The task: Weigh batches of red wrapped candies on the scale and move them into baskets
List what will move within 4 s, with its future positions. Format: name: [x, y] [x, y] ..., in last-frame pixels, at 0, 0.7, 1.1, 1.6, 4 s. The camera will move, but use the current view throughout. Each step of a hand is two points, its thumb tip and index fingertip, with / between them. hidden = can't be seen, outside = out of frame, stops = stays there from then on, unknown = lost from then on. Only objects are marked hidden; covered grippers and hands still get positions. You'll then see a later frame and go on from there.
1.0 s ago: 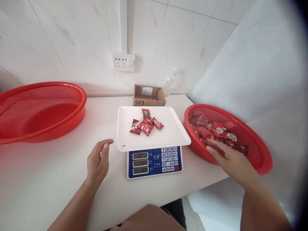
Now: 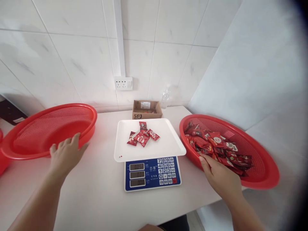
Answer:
pair of red wrapped candies: [138, 139] [140, 144] [107, 124] [85, 140] hidden
left hand: [89, 141]/[80, 134] [142, 146]/[146, 137] [108, 124]/[113, 120] [157, 138]/[152, 126] [109, 153]/[111, 152]
right hand: [202, 158]/[199, 156] [201, 158]/[196, 152] [200, 159]/[197, 153] [200, 159]/[196, 152] [161, 130]/[161, 127]

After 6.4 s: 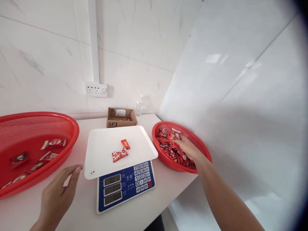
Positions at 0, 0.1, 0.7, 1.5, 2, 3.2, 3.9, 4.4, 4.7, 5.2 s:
dark red COCO candy: [176, 135] [171, 133] [112, 149] stops
small orange-red candy: hidden hidden hidden [146, 144] [136, 148] [132, 152] stops
red candy with white dots: hidden hidden hidden hidden hidden hidden hidden [168, 148] [170, 148] [158, 141]
right hand: [172, 139]/[169, 137] [166, 138]/[163, 138] [126, 139]/[123, 137] [143, 146]/[143, 139] [134, 153]/[130, 147] [164, 156]/[163, 150] [167, 152]/[163, 150] [167, 151]/[164, 151] [173, 143]/[171, 142] [163, 139]/[162, 137]

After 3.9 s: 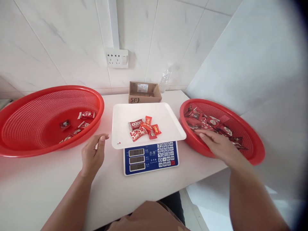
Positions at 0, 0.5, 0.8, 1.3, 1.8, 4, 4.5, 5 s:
large red mesh basket: [51, 121] [51, 121] [51, 121] [51, 121] [51, 121] [51, 121] [51, 121] [17, 130]
red candy with white dots: hidden [197, 130] [201, 130] [188, 120] [155, 118] stops
right hand: [199, 135]/[192, 131] [197, 133]/[192, 133] [207, 125]/[205, 123] [197, 118]/[195, 116] [193, 123]/[192, 117] [188, 133]/[187, 127] stops

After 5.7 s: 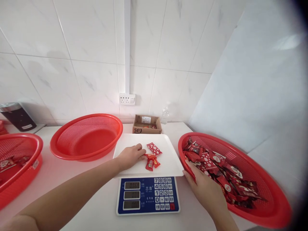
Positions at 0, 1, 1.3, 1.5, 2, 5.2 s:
red and white heart-pattern candy: [141, 157] [77, 146] stops
small orange-red candy: [156, 162] [155, 162] [154, 155] [154, 150] [150, 144] hidden
red candy with white dots: [154, 149] [156, 150] hidden hidden hidden [97, 143]
left hand: [147, 157]/[145, 155] [159, 176]/[161, 151] [161, 158]/[159, 154] [155, 151]/[153, 149] [152, 151]/[148, 145] unknown
right hand: [187, 169]/[186, 162] [187, 170]/[185, 162] [187, 170]/[185, 162] [187, 170]/[185, 162] [187, 170]/[185, 162] [204, 170]/[193, 157]

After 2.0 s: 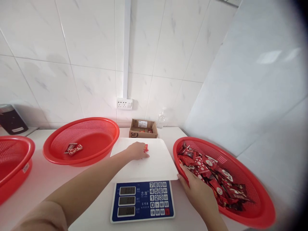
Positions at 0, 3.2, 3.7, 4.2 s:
plain red candy packets: hidden hidden [183, 156] [168, 145]
right hand: [182, 174]/[180, 166] [198, 174]/[187, 161] [186, 164]/[180, 154] [172, 147]/[168, 143]

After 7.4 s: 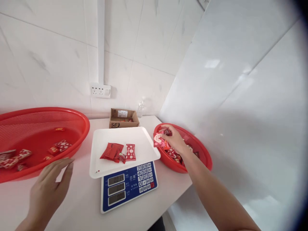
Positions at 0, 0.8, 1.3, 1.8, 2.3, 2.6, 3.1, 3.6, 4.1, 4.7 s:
pinkish-red wrapped candy: [159, 141] [123, 140] stops
dark red wrapped candy: [167, 132] [143, 133] [135, 139] [135, 139] [140, 134] [150, 138] [181, 144] [183, 149] [180, 147] hidden
right hand: [160, 134]/[160, 127] [138, 134]/[137, 125] [135, 145]/[129, 138] [133, 144]/[130, 138] [134, 137]/[137, 138] [143, 136]/[147, 138] [173, 142]/[176, 142] [175, 148]/[180, 150] [174, 147]/[175, 141] [133, 162]/[132, 163]

